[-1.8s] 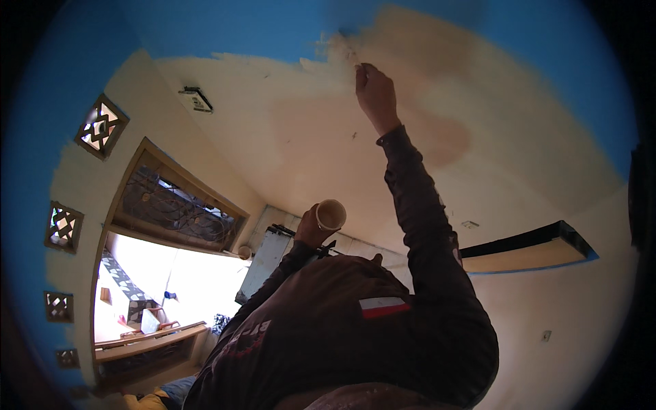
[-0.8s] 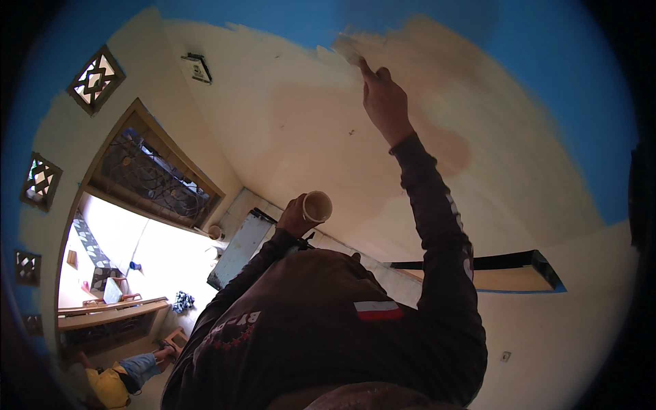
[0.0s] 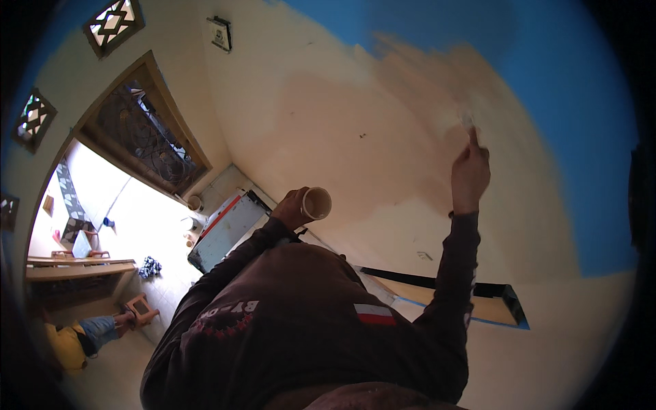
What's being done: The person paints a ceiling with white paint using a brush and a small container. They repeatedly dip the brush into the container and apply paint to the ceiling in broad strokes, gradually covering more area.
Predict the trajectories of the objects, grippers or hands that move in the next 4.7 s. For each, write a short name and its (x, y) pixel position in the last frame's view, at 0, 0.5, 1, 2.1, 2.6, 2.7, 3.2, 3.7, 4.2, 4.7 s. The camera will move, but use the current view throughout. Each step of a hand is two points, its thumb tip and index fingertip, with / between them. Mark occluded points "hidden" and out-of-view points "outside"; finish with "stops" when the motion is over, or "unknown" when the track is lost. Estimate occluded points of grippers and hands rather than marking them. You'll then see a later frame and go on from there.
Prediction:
small white paint cup: (316, 203) (287, 193) (251, 219) (238, 210) (220, 198) (219, 198) (220, 188) (225, 188) (232, 190) (231, 188)
paintbrush with orange-tipped handle: (468, 123) (372, 196) (357, 190) (333, 192) (334, 192) (333, 192) (317, 177) (247, 178) (230, 186) (237, 179)
left hand: (317, 218)/(310, 190) (300, 208)/(283, 179) (268, 233)/(250, 209) (260, 217)/(242, 199) (240, 201)/(219, 193) (239, 201)/(217, 193) (237, 192)/(209, 182) (242, 192)/(217, 179) stops
right hand: (468, 149)/(474, 129) (376, 213)/(375, 206) (362, 209)/(355, 205) (342, 209)/(336, 205) (343, 210)/(336, 207) (342, 209)/(336, 206) (331, 195)/(326, 191) (260, 174)/(264, 170) (232, 186)/(235, 183) (244, 172)/(247, 171)

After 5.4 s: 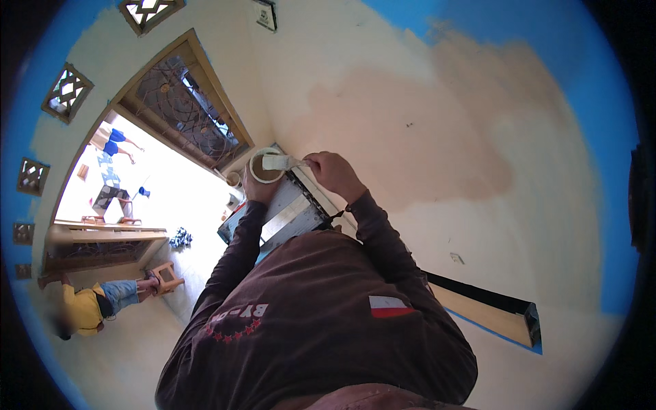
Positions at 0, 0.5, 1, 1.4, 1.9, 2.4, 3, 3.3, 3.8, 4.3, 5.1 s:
small white paint cup: (266, 166) (263, 166) (255, 164) (257, 164) (257, 164) (259, 163) (258, 165) (262, 166) (264, 168) (268, 165) (301, 152)
paintbrush with orange-tipped handle: (284, 163) (285, 162) (278, 163) (281, 163) (277, 166) (281, 165) (281, 167) (283, 165) (282, 168) (285, 166) (324, 152)
left hand: (282, 172)/(262, 157) (277, 171)/(260, 155) (278, 168)/(256, 151) (279, 169)/(257, 150) (279, 171)/(256, 154) (280, 169)/(260, 153) (279, 171)/(262, 154) (280, 173)/(261, 155) (282, 174)/(262, 157) (286, 172)/(262, 156) (319, 166)/(296, 143)
right hand: (307, 162)/(308, 162) (300, 168)/(306, 164) (291, 168)/(299, 164) (293, 169)/(301, 165) (291, 176)/(299, 173) (291, 174)/(301, 172) (293, 174)/(302, 173) (295, 173)/(303, 170) (297, 174)/(304, 170) (304, 171)/(308, 171) (353, 167)/(350, 175)

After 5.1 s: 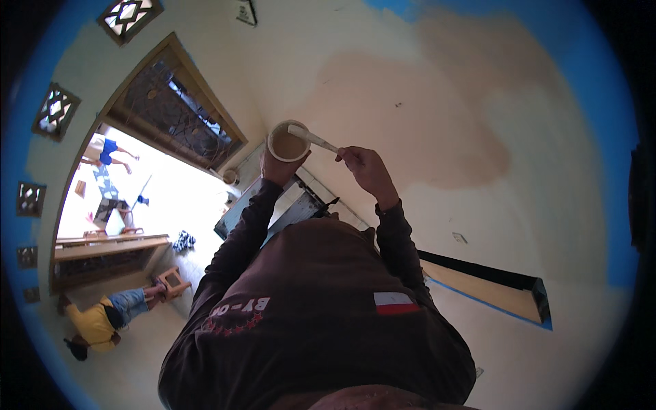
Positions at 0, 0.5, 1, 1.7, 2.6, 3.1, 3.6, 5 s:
small white paint cup: (289, 141) (314, 152) (307, 149) (308, 141) stops
paintbrush with orange-tipped handle: (312, 138) (330, 151) (324, 150) (324, 146) (328, 146) (330, 141) (335, 144) (501, 33)
left hand: (309, 154)/(283, 133) (325, 165)/(307, 137) (320, 162)/(304, 135) (320, 156)/(303, 129) stops
right hand: (342, 151)/(340, 159) (353, 163)/(353, 172) (348, 161)/(348, 171) (347, 157)/(348, 163) (348, 159)/(351, 163) (352, 155)/(353, 163) (356, 155)/(353, 169) (506, 55)/(510, 56)

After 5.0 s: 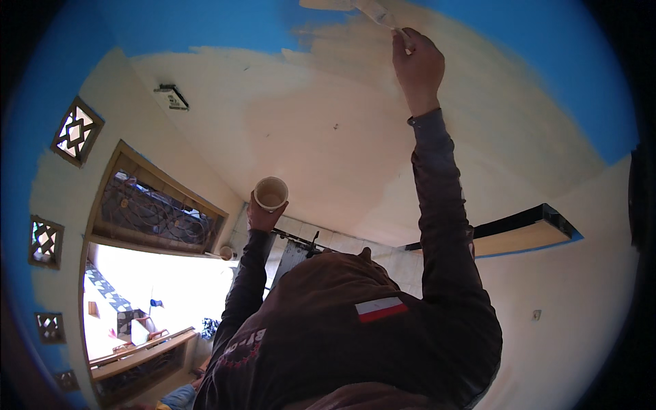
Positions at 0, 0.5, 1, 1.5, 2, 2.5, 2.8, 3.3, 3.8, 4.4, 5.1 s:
paintbrush with orange-tipped handle: (381, 16) (310, 8) (444, 42) (356, 32) (342, 16) (362, 20) (283, 6) outside (386, 8) outside (448, 22)
right hand: (395, 34)/(400, 32) (320, 21)/(323, 22) (455, 57)/(457, 54) (355, 35)/(358, 32) (353, 27)/(354, 30) (373, 44)/(371, 28) (305, 31)/(300, 13) (312, 22)/(306, 0) (404, 34)/(397, 13) (292, 17)/(289, 5) (477, 49)/(459, 24)

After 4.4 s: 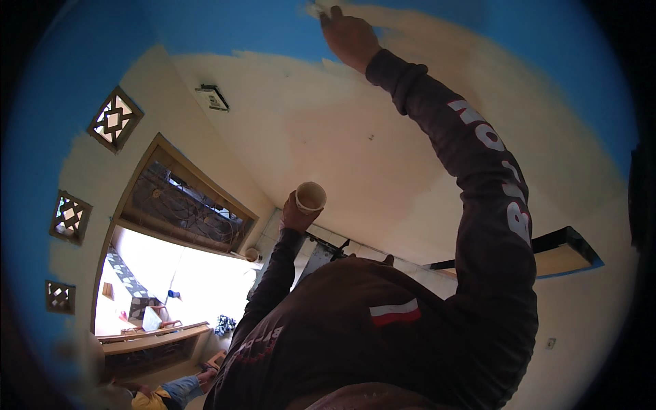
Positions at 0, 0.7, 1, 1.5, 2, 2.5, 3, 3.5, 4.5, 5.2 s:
paintbrush with orange-tipped handle: (321, 10) (473, 38) (427, 20) (332, 17) (499, 50) (424, 35) (321, 20) (464, 56) (438, 42) (595, 154)
right hand: (330, 31)/(326, 20) (501, 64)/(484, 41) (451, 46)/(431, 24) (352, 20)/(345, 5) (528, 80)/(512, 57) (447, 59)/(428, 38) (337, 38)/(335, 28) (493, 91)/(479, 66) (461, 66)/(452, 52) (599, 172)/(601, 160)

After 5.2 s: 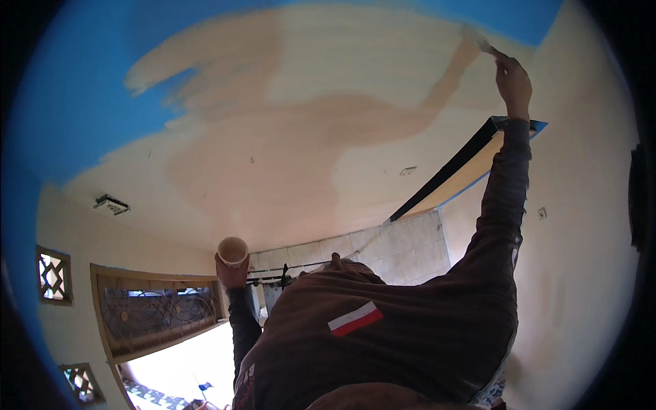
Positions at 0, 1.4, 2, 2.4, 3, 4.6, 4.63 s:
paintbrush with orange-tipped handle: (486, 46) (293, 34) (444, 39) (493, 47) (260, 31) (172, 86) (182, 83)
right hand: (499, 60)/(496, 48) (314, 45)/(307, 34) (465, 54)/(465, 45) (494, 61)/(496, 56) (252, 63)/(257, 55) (192, 90)/(189, 83) (203, 87)/(199, 80)

